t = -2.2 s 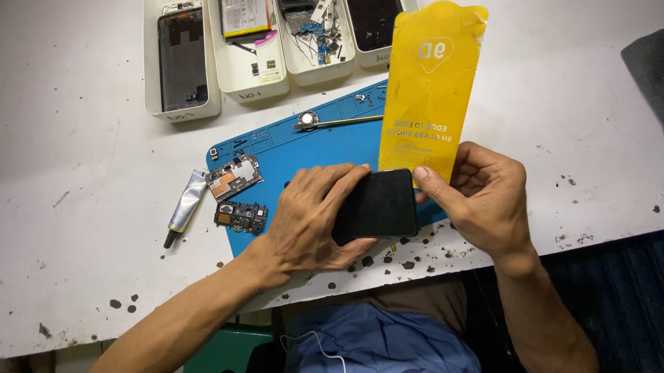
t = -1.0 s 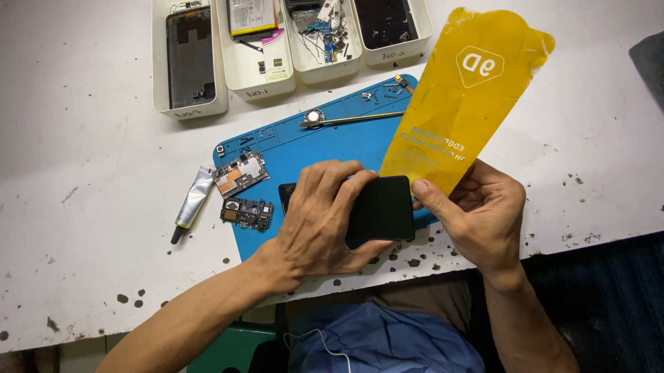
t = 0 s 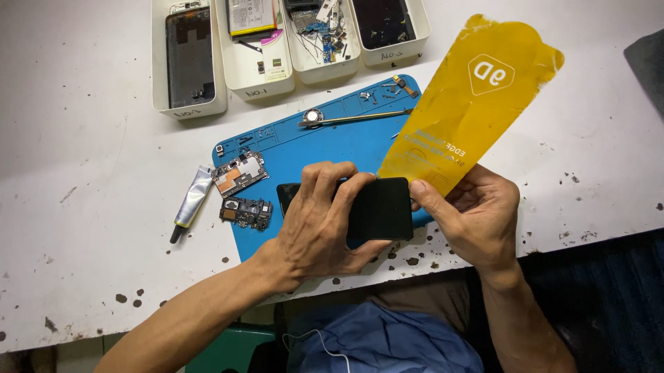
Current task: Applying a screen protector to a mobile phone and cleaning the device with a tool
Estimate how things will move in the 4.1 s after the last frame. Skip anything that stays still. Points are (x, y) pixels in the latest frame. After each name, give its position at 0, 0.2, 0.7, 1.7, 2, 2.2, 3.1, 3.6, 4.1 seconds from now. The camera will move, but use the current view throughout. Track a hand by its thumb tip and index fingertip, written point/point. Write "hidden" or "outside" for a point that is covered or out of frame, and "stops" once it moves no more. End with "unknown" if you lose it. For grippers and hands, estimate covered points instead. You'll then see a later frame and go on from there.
black phone: (351, 210) (351, 212) (335, 192) (343, 216) (336, 211) (334, 212) (319, 176) (318, 177) (303, 166)
yellow 9D screen protector sheet: (469, 109) (468, 109) (391, 54) (437, 60) (380, 41) (357, 46) (284, 11) (286, 21) (268, 19)
gold metal spudger: (361, 117) (361, 117) (361, 117) (352, 115) outside outside hidden (432, 96) (409, 155)
small round speaker magnet: (312, 116) (312, 116) (312, 116) (312, 116) (352, 93) (385, 74) outside (468, 35) (375, 137)
left hand: (394, 239)/(369, 177) (392, 238)/(369, 179) (369, 226)/(325, 158) (373, 253)/(336, 170) (366, 250)/(326, 160) (363, 252)/(322, 156) (347, 223)/(304, 127) (346, 222)/(302, 127) (332, 216)/(284, 118)
right hand: (414, 185)/(421, 174) (416, 187)/(420, 179) (442, 131)/(436, 112) (434, 106)/(419, 85) (549, 6)/outside (582, 29)/(567, 8) (387, 110)/(373, 91) (423, 157)/(412, 148) (439, 179)/(428, 161)

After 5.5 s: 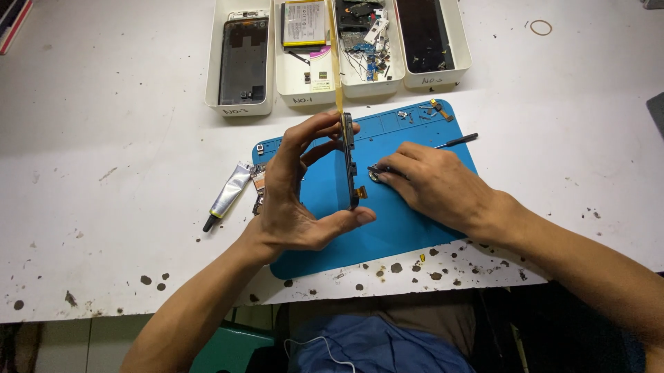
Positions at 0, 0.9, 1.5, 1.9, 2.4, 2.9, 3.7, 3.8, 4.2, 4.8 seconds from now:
black phone: (348, 163) (345, 159) (340, 159) (333, 154) (331, 146) (341, 156) (357, 174) stops
yellow 9D screen protector sheet: (335, 47) (331, 44) (325, 41) (313, 34) (312, 44) (333, 56) (342, 34) (342, 33) (335, 23) (335, 19)
gold metal spudger: (399, 174) (404, 163) (407, 175) (410, 185) (415, 200) (415, 200) (415, 200) (413, 201) (475, 199) hidden
small round speaker magnet: (376, 174) (379, 173) (367, 160) (346, 137) (346, 137) (346, 137) hidden hidden hidden hidden
left hand: (370, 215)/(332, 116) (367, 210)/(330, 112) (365, 211)/(325, 112) (358, 203)/(316, 109) (351, 193)/(314, 102) (361, 202)/(325, 112) (371, 223)/(347, 128) stops
right hand: (382, 178)/(376, 167) (392, 165)/(388, 152) (375, 166)/(371, 153) (362, 156)/(356, 119) (378, 249)/(357, 200) (363, 250)/(356, 205) (449, 234)/(460, 196) (456, 232)/(462, 209) (511, 219)/(516, 209) (472, 137)/(457, 138)

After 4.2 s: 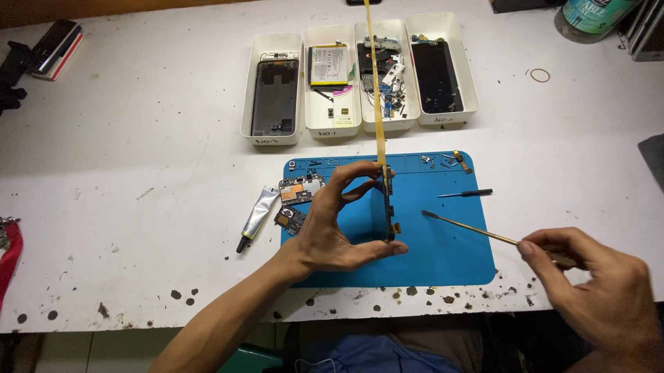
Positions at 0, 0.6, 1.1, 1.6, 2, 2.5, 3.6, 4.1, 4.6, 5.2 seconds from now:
yellow 9D screen protector sheet: (376, 83) (376, 80) (374, 80) (383, 87) (387, 93) (401, 94) (428, 205) stops
gold metal spudger: (503, 238) (531, 149) (484, 90) (496, 130) (484, 139) (505, 156) (534, 156) (535, 149) (536, 174) (546, 147)
left hand: (398, 249)/(378, 170) (400, 249)/(381, 167) (400, 250)/(384, 167) (403, 254)/(385, 168) (407, 255)/(386, 169) (412, 256)/(392, 166) (408, 252)/(393, 162) (404, 252)/(397, 181) stops
right hand: (521, 249)/(525, 240) (488, 177)/(473, 176) (454, 118)/(430, 94) (455, 156)/(438, 121) (443, 162)/(425, 111) (450, 167)/(436, 153) (444, 179)/(426, 166) (453, 170)/(431, 160) (448, 182)/(425, 164) (440, 171)/(426, 160)

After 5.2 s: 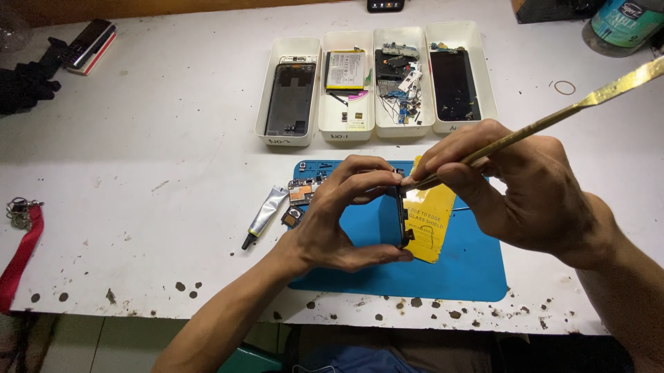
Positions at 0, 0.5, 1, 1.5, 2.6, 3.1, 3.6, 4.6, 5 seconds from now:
black phone: (394, 213) (394, 212) (395, 213) (394, 215) (392, 211) (393, 234) (395, 215) stops
gold metal spudger: (534, 128) (537, 148) (530, 149) (508, 183) (524, 125) (373, 238) (503, 164) (478, 259) (521, 253)
right hand: (442, 172)/(430, 160) (459, 181)/(437, 161) (447, 187)/(425, 173) (425, 204)/(402, 182) (449, 177)/(423, 160) (391, 225)/(362, 194) (434, 201)/(417, 184) (433, 244)/(403, 210) (440, 240)/(413, 210)

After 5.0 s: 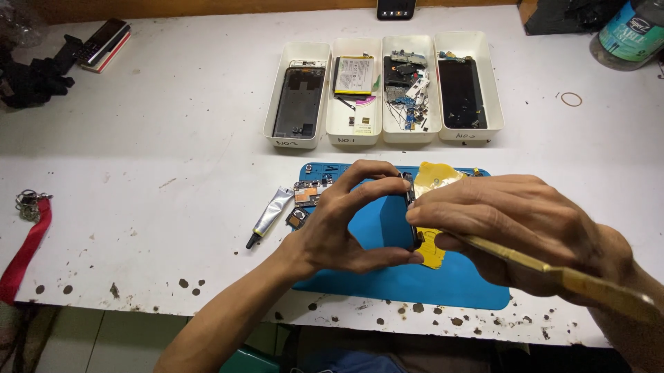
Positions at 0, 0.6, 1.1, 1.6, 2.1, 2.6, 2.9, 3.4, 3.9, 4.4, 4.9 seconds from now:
yellow 9D screen protector sheet: (434, 186) (434, 186) (434, 186) (434, 186) (434, 186) (434, 186) (434, 186) (434, 186) (434, 186) (434, 186) (440, 221)
gold metal spudger: (529, 262) (469, 251) (511, 183) (492, 268) (489, 142) (514, 207) hidden (586, 156) (558, 202) (556, 208) (548, 219)
right hand: (447, 247)/(421, 215) (435, 241)/(398, 207) (438, 217)/(420, 200) (441, 255)/(412, 227) (432, 205)/(416, 180) (427, 225)/(416, 202) (425, 272)/(403, 242) (522, 168)/(511, 159) (557, 211)/(559, 206) (554, 215)/(564, 216) (435, 232)/(442, 150)

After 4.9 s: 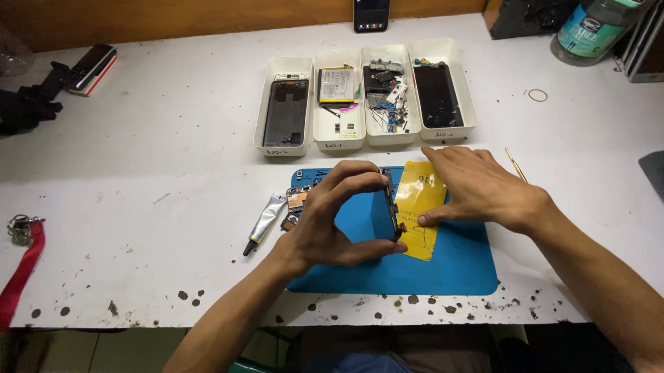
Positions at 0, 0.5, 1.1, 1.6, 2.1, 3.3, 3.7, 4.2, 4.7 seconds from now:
yellow 9D screen protector sheet: (420, 208) (428, 204) (504, 189) (500, 216) (477, 230) (417, 264) (430, 252) (439, 238) (451, 206)
left hand: (398, 251)/(386, 181) (395, 251)/(385, 182) (404, 250)/(390, 182) (405, 249)/(388, 180) (407, 246)/(390, 177) (404, 238)/(383, 181) (405, 238)/(383, 182) (408, 238)/(383, 178) (406, 239)/(366, 164)
right hand: (422, 225)/(422, 148) (445, 196)/(433, 145) (544, 189)/(547, 218) (530, 228)/(551, 225) (481, 268)/(502, 244) (412, 212)/(424, 226) (415, 204)/(440, 236) (419, 198)/(435, 212) (421, 192)/(439, 184)

